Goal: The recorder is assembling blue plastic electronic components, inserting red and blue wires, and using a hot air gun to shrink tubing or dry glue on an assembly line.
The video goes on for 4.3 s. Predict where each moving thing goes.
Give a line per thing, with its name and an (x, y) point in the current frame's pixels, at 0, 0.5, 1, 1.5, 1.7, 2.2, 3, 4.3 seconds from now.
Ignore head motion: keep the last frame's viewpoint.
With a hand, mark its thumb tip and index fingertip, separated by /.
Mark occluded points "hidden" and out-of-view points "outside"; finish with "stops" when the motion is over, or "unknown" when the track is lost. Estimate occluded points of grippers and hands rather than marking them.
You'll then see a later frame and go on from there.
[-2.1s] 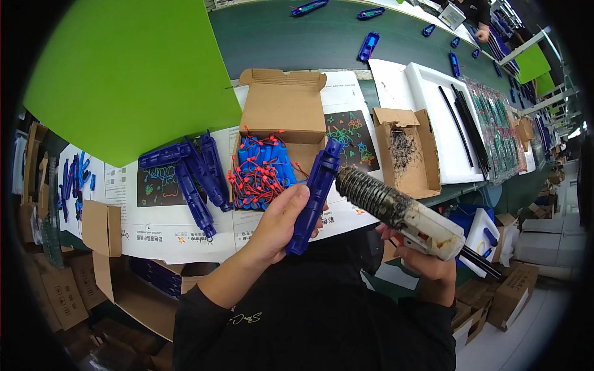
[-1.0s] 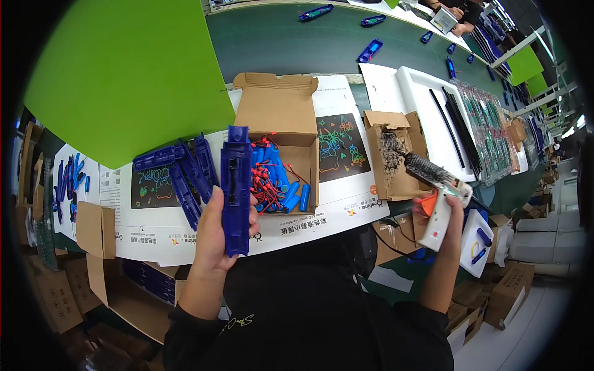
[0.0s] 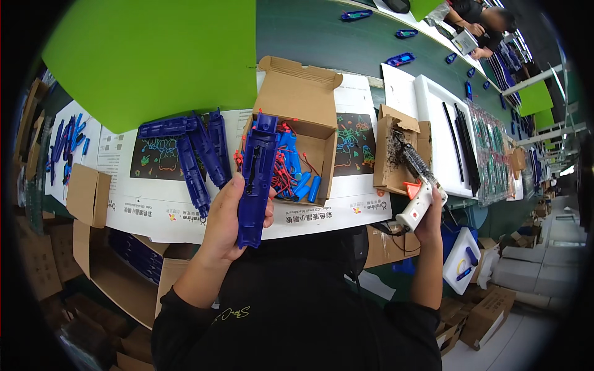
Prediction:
dark blue plastic shell: (257, 181) (258, 184) (245, 189) (272, 177) (290, 177) (315, 204) (314, 205) (319, 207)
light blue battery with red lead: hidden hidden (323, 159) (293, 202) (305, 216) (326, 202) (325, 203) (319, 199)
left hand: (232, 171)/(265, 185) (232, 175)/(265, 187) (247, 188)/(270, 180) (303, 195)/(299, 173) (313, 212)/(306, 180) (293, 192)/(326, 213) (294, 194)/(325, 202) (297, 194)/(324, 210)
right hand: (436, 187)/(419, 187) (330, 177)/(338, 166) (338, 168)/(348, 159) (333, 218)/(335, 195) (319, 220)/(318, 196) (333, 208)/(342, 189) (332, 203)/(336, 184) (321, 203)/(321, 182)

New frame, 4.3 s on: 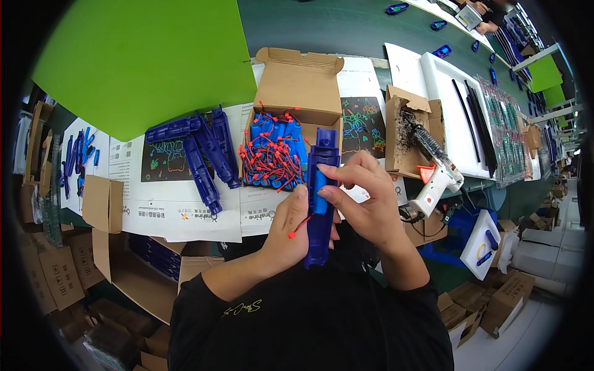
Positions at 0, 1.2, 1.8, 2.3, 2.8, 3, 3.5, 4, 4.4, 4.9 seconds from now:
white hot glue gun: (439, 165) (439, 165) (439, 165) (439, 165) (439, 165) (439, 165) (441, 159) (450, 157) (486, 193) (420, 190)
dark blue plastic shell: (322, 198) (318, 199) (361, 29) (336, 22) stops
dark blue plastic shell: (216, 151) (216, 151) (211, 135) (202, 100) (353, 184) (343, 199) (298, 181) (289, 178) (303, 175) (316, 177)
light blue battery with red lead: (321, 190) (320, 187) (362, 28) (342, 19) stops
left hand: (300, 186)/(332, 200) (318, 196)/(339, 188) (210, 169)/(225, 150) (169, 108)/(166, 103) (308, 192)/(337, 175) (314, 189)/(340, 193) (277, 174)/(303, 180) (267, 173)/(295, 179) (280, 167)/(306, 175) (296, 169)/(317, 170)
right hand: (326, 193)/(325, 172) (339, 184)/(328, 168) (356, 17)/(356, 18) (335, 75)/(331, 35) (382, 166)/(378, 161) (370, 183)/(365, 173) (441, 182)/(436, 189) (437, 188)/(439, 178) (461, 238)/(465, 198) (412, 246)/(404, 217)

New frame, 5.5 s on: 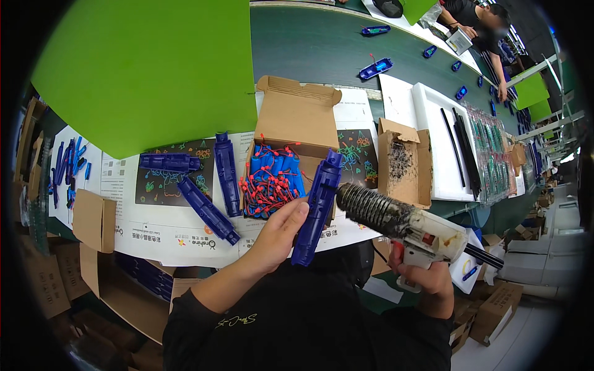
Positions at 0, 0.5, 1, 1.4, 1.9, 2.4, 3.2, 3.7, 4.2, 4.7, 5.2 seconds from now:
white hot glue gun: (411, 224) (413, 219) (411, 219) (415, 220) (457, 196) (427, 194) (426, 202) stops
dark blue plastic shell: (316, 208) (318, 208) (315, 208) (317, 208) (255, 194) (245, 205) (306, 234) (224, 212) (255, 202) (291, 205) (301, 206)
light blue battery with red lead: hidden hidden hidden hidden hidden hidden hidden hidden (338, 172) (338, 197) (308, 200)
left hand: (301, 202)/(317, 201) (305, 206)/(319, 202) (304, 208)/(314, 200) (306, 209)/(315, 200) (239, 201)/(260, 192) (223, 209)/(251, 210) (266, 245)/(302, 233) (192, 229)/(240, 203) (222, 208)/(253, 197) (272, 212)/(286, 195) (290, 215)/(296, 196)
right hand: (398, 273)/(394, 256) (402, 272)/(403, 261) (411, 264)/(402, 223) (415, 265)/(408, 224) (458, 220)/(451, 205) (436, 209)/(427, 215) (381, 237)/(381, 238) (320, 201)/(313, 187) (339, 182)/(332, 178) (333, 202)/(332, 167) (301, 200)/(319, 184)

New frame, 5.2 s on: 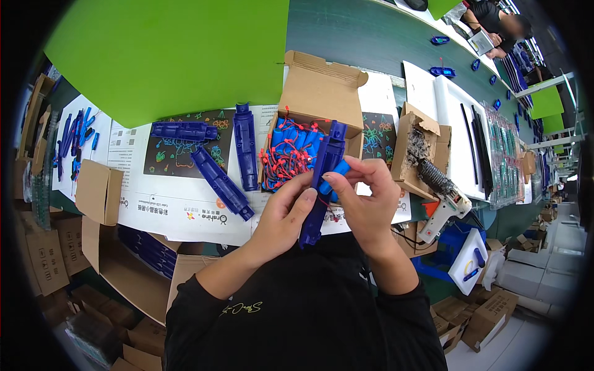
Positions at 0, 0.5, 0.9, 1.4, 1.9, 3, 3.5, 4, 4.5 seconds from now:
white hot glue gun: (445, 191) (445, 191) (445, 191) (445, 191) (445, 191) (441, 195) (457, 191) (467, 211) (409, 213)
dark blue plastic shell: (322, 185) (324, 186) (328, 193) (315, 195) (373, 109) (387, 36) stops
dark blue plastic shell: (245, 147) (245, 147) (245, 147) (245, 147) (245, 147) (238, 178) (242, 195) (298, 186) (315, 188)
light blue battery with red lead: (333, 177) (326, 177) (328, 185) (316, 186) hidden hidden hidden hidden hidden
left hand: (313, 192)/(319, 174) (315, 191)/(320, 173) (318, 200)/(325, 177) (323, 198)/(324, 181) (293, 180)/(283, 139) (239, 173)/(252, 166) (224, 166)/(258, 176) (272, 147)/(315, 175) (293, 148)/(332, 178)
right hand: (326, 177)/(346, 162) (328, 172)/(335, 155) (332, 175)/(331, 163) (361, 184)/(354, 164) (396, 76)/(377, 71) (451, 220)/(444, 221) (450, 203)/(451, 203) (456, 253)/(450, 217) (401, 252)/(397, 238)

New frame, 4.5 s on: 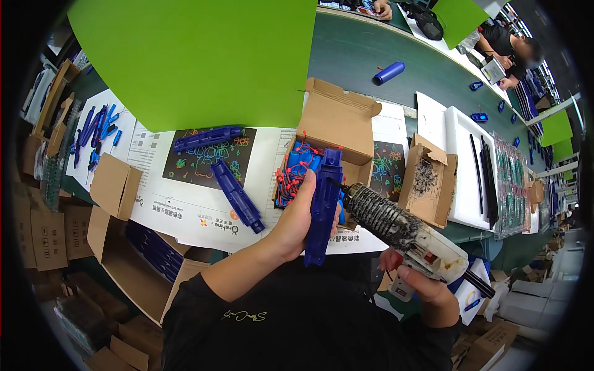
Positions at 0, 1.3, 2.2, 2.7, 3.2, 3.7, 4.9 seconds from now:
white hot glue gun: (410, 237) (406, 255) (416, 245) (429, 232) (448, 200) (448, 205) (436, 202)
dark blue plastic shell: (324, 207) (325, 200) (326, 204) (314, 199) (246, 193) (234, 199) (313, 218)
left hand: (307, 169)/(340, 200) (307, 161)/(340, 190) (312, 171)/(343, 190) (287, 163)/(322, 189) (219, 161)/(256, 181) (210, 169)/(245, 187) (340, 233)/(337, 215)
right hand: (399, 271)/(396, 258) (400, 286)/(402, 265) (408, 274)/(406, 258) (427, 262)/(427, 243) (461, 213)/(444, 209) (461, 220)/(454, 242) (350, 225)/(349, 203)

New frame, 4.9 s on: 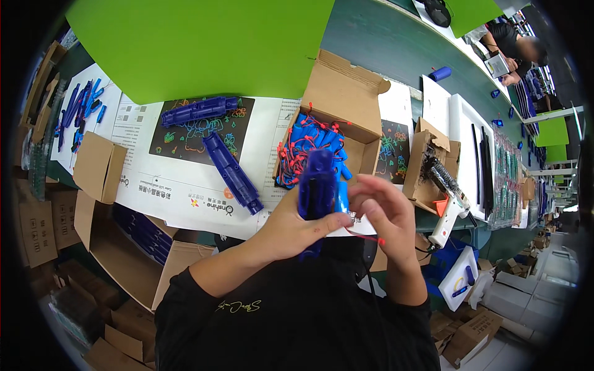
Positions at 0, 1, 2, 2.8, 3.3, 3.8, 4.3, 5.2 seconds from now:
white hot glue gun: (449, 190) (449, 190) hidden (477, 184) (446, 195) (455, 189) (505, 213) (460, 198)
dark blue plastic shell: (317, 199) (330, 218) (424, 81) (389, 57) stops
dark blue plastic shell: (200, 110) (200, 110) (200, 110) (198, 137) (257, 163) (259, 170) (263, 153) (364, 161)
light blue battery with red lead: (342, 198) (331, 212) (430, 77) (393, 54) stops
left hand: (351, 218)/(346, 198) (316, 176)/(346, 191) (283, 140)/(274, 108) (217, 172)/(211, 152) (262, 175)/(265, 163) (256, 173)/(263, 172) (234, 136)/(270, 158) (350, 139)/(366, 165)
right hand: (359, 209)/(359, 186) (335, 213)/(342, 194) (435, 57)/(421, 54) (481, 224)/(467, 227) (436, 218)/(433, 218) (439, 224)/(440, 207) (479, 238)/(485, 211) (439, 256)/(437, 225)

